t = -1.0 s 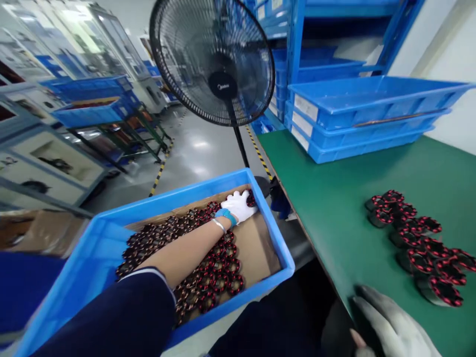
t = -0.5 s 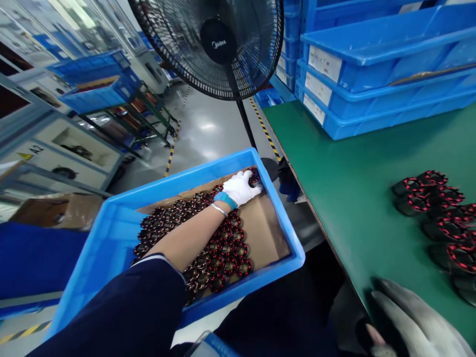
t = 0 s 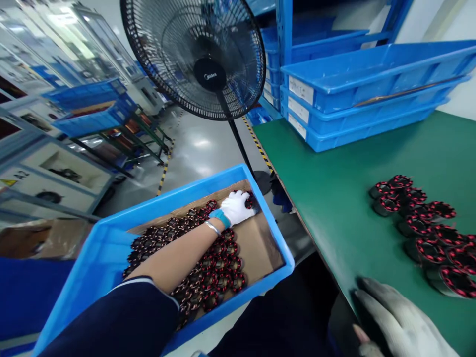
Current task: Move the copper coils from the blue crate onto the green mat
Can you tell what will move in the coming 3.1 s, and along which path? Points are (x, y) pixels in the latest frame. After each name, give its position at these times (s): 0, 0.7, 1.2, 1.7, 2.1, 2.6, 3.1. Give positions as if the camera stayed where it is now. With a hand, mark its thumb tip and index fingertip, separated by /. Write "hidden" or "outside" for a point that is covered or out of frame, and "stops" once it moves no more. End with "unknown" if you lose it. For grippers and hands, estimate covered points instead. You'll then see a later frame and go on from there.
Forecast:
handful of copper coils: (250, 202) (247, 206) (285, 209) (369, 216) (405, 267) (394, 249) hidden
right hand: (367, 332)/(364, 297) (367, 345)/(364, 301) (346, 338)/(355, 302) outside/(410, 327) outside (409, 295)/(446, 272) (367, 272)/(372, 270)

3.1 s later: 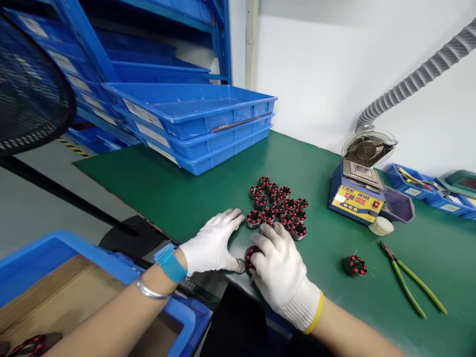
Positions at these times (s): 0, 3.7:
left hand: (244, 267)/(242, 215) outside/(132, 346)

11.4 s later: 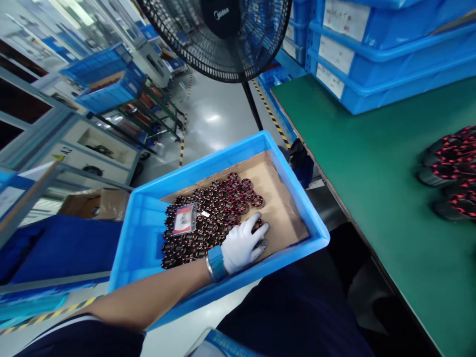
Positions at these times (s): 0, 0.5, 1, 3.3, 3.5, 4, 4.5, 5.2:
handful of copper coils: (258, 231) (253, 230) (302, 201) hidden hidden hidden hidden hidden
double handful of copper coils: hidden hidden hidden (248, 196) (250, 197) (240, 197) (237, 197) (246, 203)
left hand: (264, 242)/(266, 226) (253, 239)/(258, 229) (315, 205)/(318, 191) (245, 219)/(243, 186) (247, 220)/(241, 183) (238, 216)/(238, 179) (239, 214)/(234, 176) (242, 211)/(248, 181)

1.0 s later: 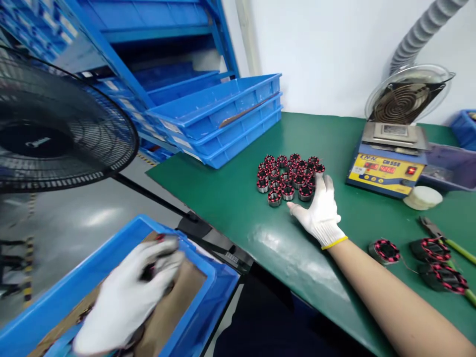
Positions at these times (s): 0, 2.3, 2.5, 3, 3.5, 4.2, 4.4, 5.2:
double handful of copper coils: hidden (149, 289) (151, 288) (136, 299) (133, 302) (148, 299) (149, 297) (161, 280)
left hand: (175, 258)/(175, 245) (152, 321)/(137, 283) (155, 319)/(134, 281) (136, 327)/(127, 280) (138, 322)/(119, 280) (144, 314)/(143, 273) (147, 308)/(146, 272) (168, 295)/(159, 274)
right hand: (289, 203)/(318, 173) (186, 287)/(171, 253) (151, 307)/(122, 277) (151, 311)/(132, 281) (150, 308)/(134, 280) (166, 304)/(149, 274) (168, 301)/(156, 271) (171, 296)/(161, 267)

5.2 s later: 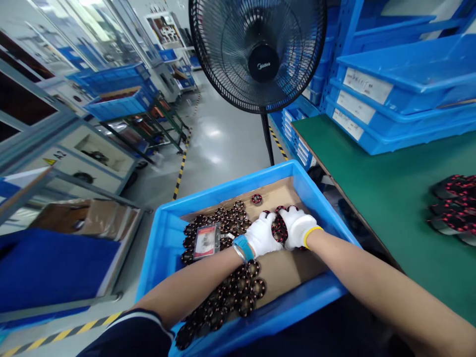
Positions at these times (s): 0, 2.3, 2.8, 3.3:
right hand: (288, 248)/(282, 216) outside unknown

